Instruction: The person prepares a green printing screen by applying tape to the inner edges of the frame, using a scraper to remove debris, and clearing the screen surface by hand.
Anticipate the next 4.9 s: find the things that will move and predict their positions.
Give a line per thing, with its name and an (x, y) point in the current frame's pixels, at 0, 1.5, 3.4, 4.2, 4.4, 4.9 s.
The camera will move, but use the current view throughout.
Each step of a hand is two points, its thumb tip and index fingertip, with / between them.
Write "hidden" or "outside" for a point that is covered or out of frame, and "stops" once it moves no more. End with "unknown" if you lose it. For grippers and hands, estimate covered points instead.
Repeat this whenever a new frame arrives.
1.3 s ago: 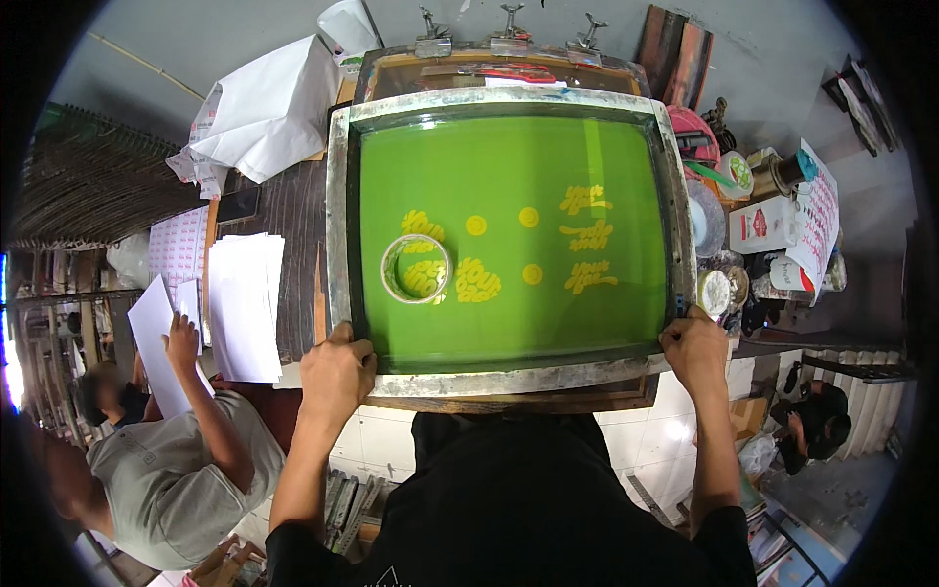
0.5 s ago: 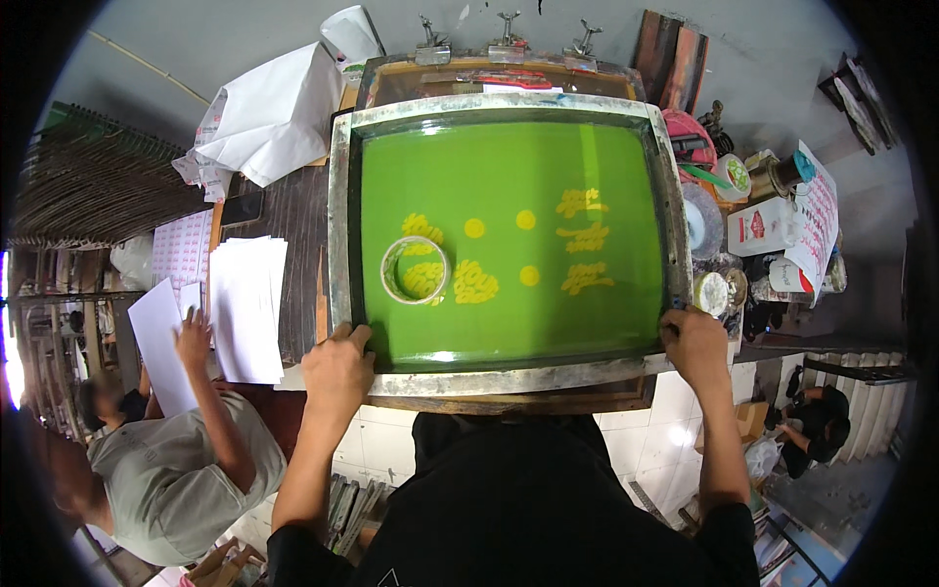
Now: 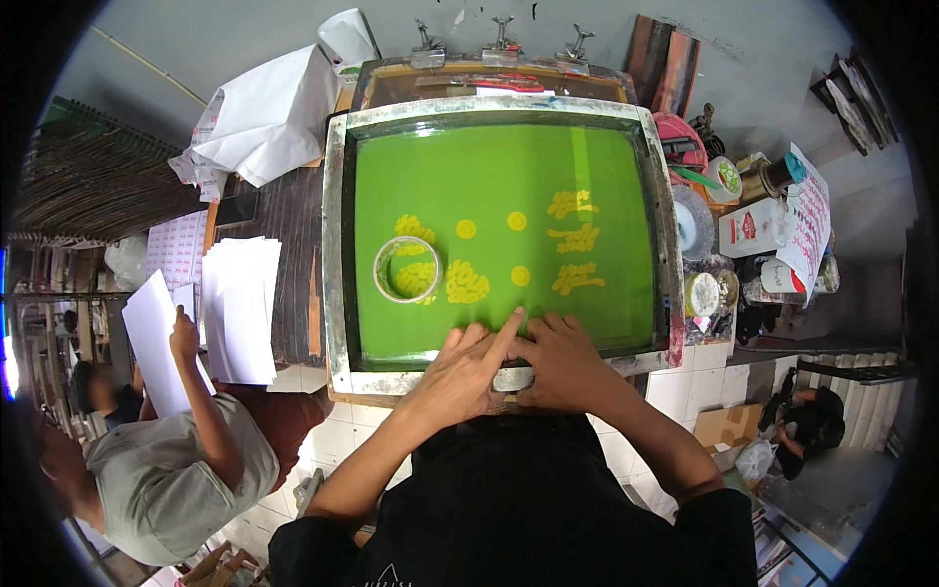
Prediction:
roll of clear tape: (408, 270) (408, 270) (424, 286) (378, 355) (355, 353) (329, 337)
left hand: (506, 397)/(516, 313) (366, 397)/(342, 323) (412, 333)/(423, 316) (390, 384)/(382, 374) (361, 375)/(363, 373) (341, 348)/(350, 341)
right hand: (520, 397)/(515, 351) (380, 395)/(372, 371) (515, 312)/(506, 265) (418, 328)/(421, 314) (386, 289)/(394, 282) (366, 124)/(365, 117)

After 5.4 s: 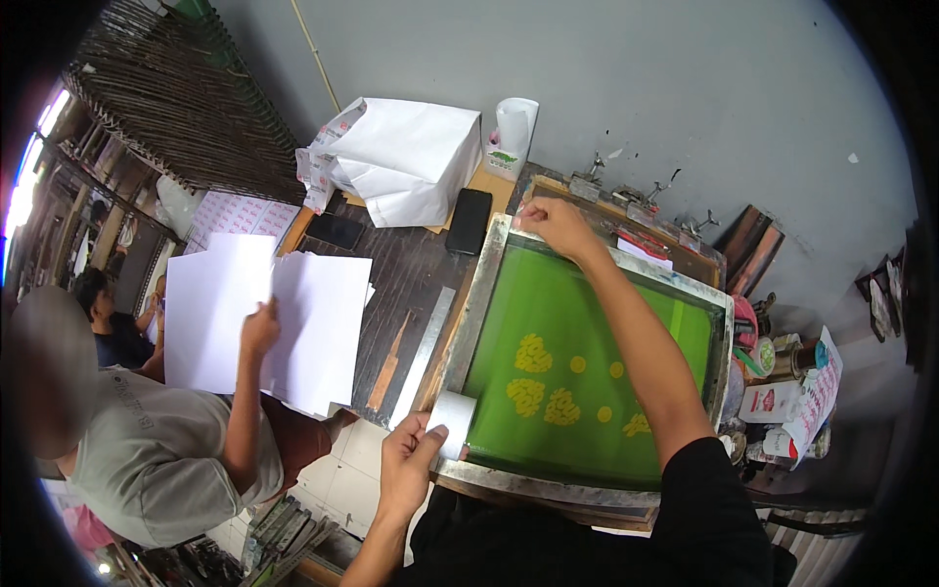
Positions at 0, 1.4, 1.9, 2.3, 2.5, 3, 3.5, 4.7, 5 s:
roll of clear tape: (449, 424) (434, 487) (431, 482) (431, 481) (431, 481) (432, 481) (423, 490) (625, 497) (674, 500)
red-handled scraper knife: (638, 242) (630, 225) (513, 433) (481, 464) (482, 465) (510, 461) (417, 401) (684, 438) (744, 343)
left hand: (441, 429)/(449, 423) (460, 500)/(423, 462) (451, 501)/(420, 460) (453, 495)/(422, 459) (453, 493)/(423, 460) (452, 494)/(422, 461) (444, 500)/(418, 463) (629, 521)/(620, 471) (675, 511)/(675, 497)
right hand: (515, 221)/(530, 214) (624, 229)/(625, 209) (535, 444)/(523, 412) (504, 470)/(491, 444) (507, 471)/(495, 447) (516, 469)/(514, 441) (441, 425)/(449, 387) (658, 459)/(661, 453) (724, 356)/(728, 353)

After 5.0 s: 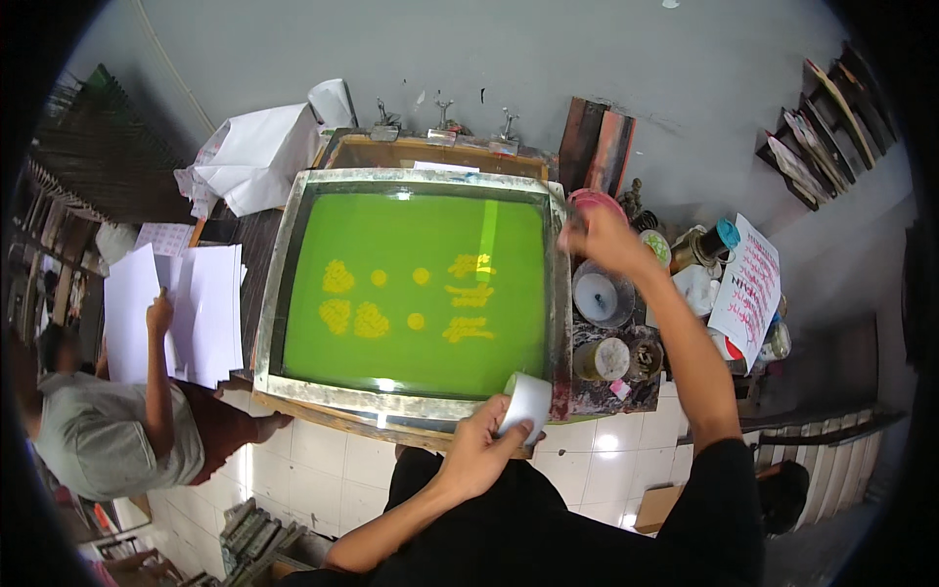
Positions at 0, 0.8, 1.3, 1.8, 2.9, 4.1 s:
roll of clear tape: (524, 408) (569, 385) (558, 436) (557, 445) (556, 449) (477, 394)
red-handled scraper knife: (569, 217) (559, 165) (562, 179) (583, 193) (576, 401) (605, 334)
left hand: (528, 422)/(532, 408) (577, 393)/(577, 378) (566, 429)/(541, 408) (565, 438)/(541, 420) (559, 426)/(554, 417) (494, 418)/(466, 364)
right hand: (563, 242)/(572, 241) (549, 197)/(558, 182) (546, 194)/(552, 188) (577, 210)/(588, 197) (610, 411)/(605, 396) (606, 353)/(619, 335)

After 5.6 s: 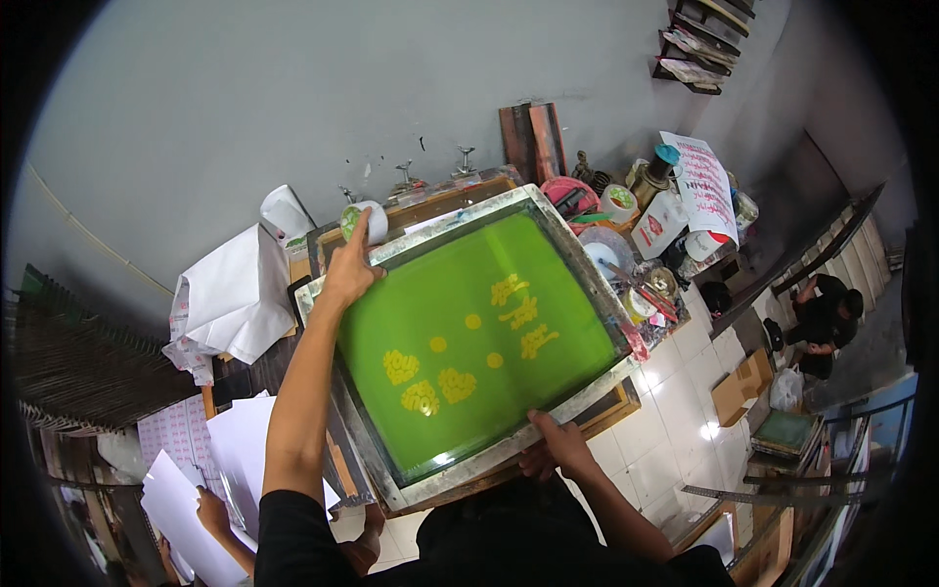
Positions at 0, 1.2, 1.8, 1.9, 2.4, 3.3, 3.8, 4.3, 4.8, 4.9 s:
roll of clear tape: (364, 223) (328, 404) (424, 361) stops
left hand: (378, 274)/(363, 210) (361, 420)/(325, 397) (424, 407)/(447, 372) (427, 404)/(456, 369) (438, 463)/(423, 446) (414, 487)/(415, 482) (431, 515)/(418, 500) (441, 511)/(433, 488) (427, 510)/(417, 497) (430, 510)/(421, 503)
right hand: (533, 412)/(529, 450) (556, 284)/(569, 280) (581, 307)/(591, 281) (585, 315)/(594, 290) (620, 385)/(610, 374) (633, 393)/(630, 389) (654, 410)/(661, 404) (633, 406)/(628, 394) stops

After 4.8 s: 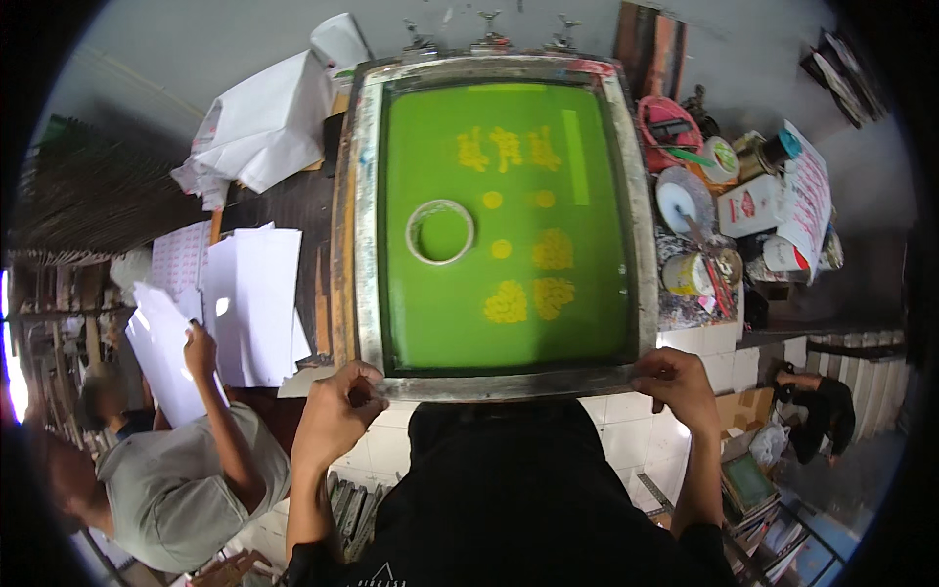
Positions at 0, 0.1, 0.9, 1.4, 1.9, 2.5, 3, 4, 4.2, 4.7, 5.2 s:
left hand: (382, 402)/(377, 384) (385, 403)/(379, 392) (389, 376)/(389, 373) (392, 372)/(389, 368) (399, 364)/(391, 365) (395, 364)/(391, 368) (393, 354)/(389, 338) (413, 407)/(420, 327) (415, 410)/(415, 329) (423, 405)/(365, 314) (413, 411)/(371, 312)
right hand: (637, 384)/(638, 371) (641, 384)/(642, 376) (643, 363)/(645, 360) (632, 354)/(636, 353) (627, 351)/(634, 350) (625, 347)/(634, 350) (626, 344)/(628, 325) (623, 390)/(627, 354) (606, 389)/(611, 350) (473, 408)/(459, 377) (425, 380)/(421, 366)

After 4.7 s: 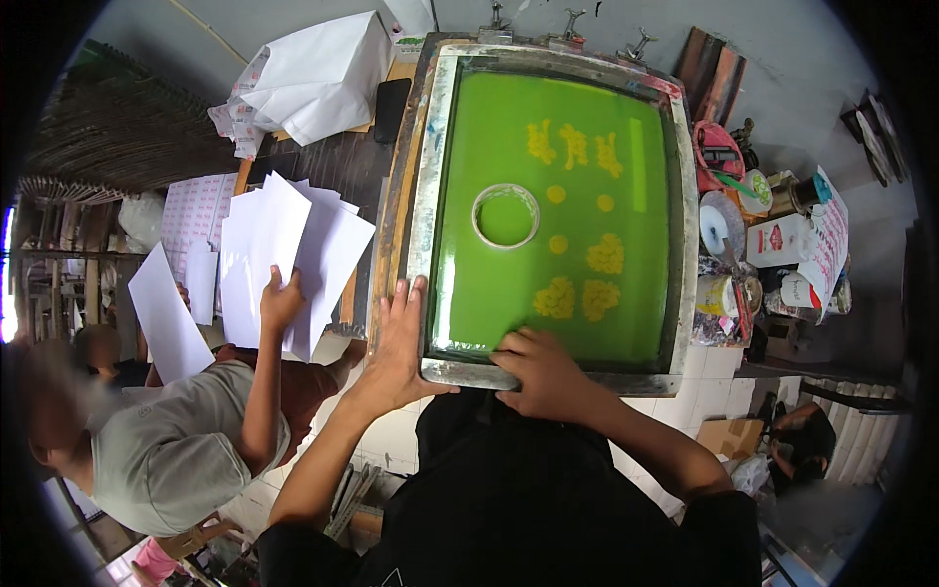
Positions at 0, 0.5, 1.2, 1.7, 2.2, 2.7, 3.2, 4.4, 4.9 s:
left hand: (453, 388)/(413, 285) (446, 393)/(420, 284) (423, 389)/(432, 318) (425, 391)/(435, 333) (431, 361)/(438, 350) (438, 351)/(433, 349) (448, 350)/(438, 349) (458, 351)/(446, 345) (451, 349)/(447, 343)
right hand: (504, 396)/(494, 363) (463, 362)/(459, 348) (459, 353)/(457, 351) (486, 353)/(484, 355) (481, 358)/(493, 353) (477, 355)/(488, 352) (474, 349)/(490, 344) stops

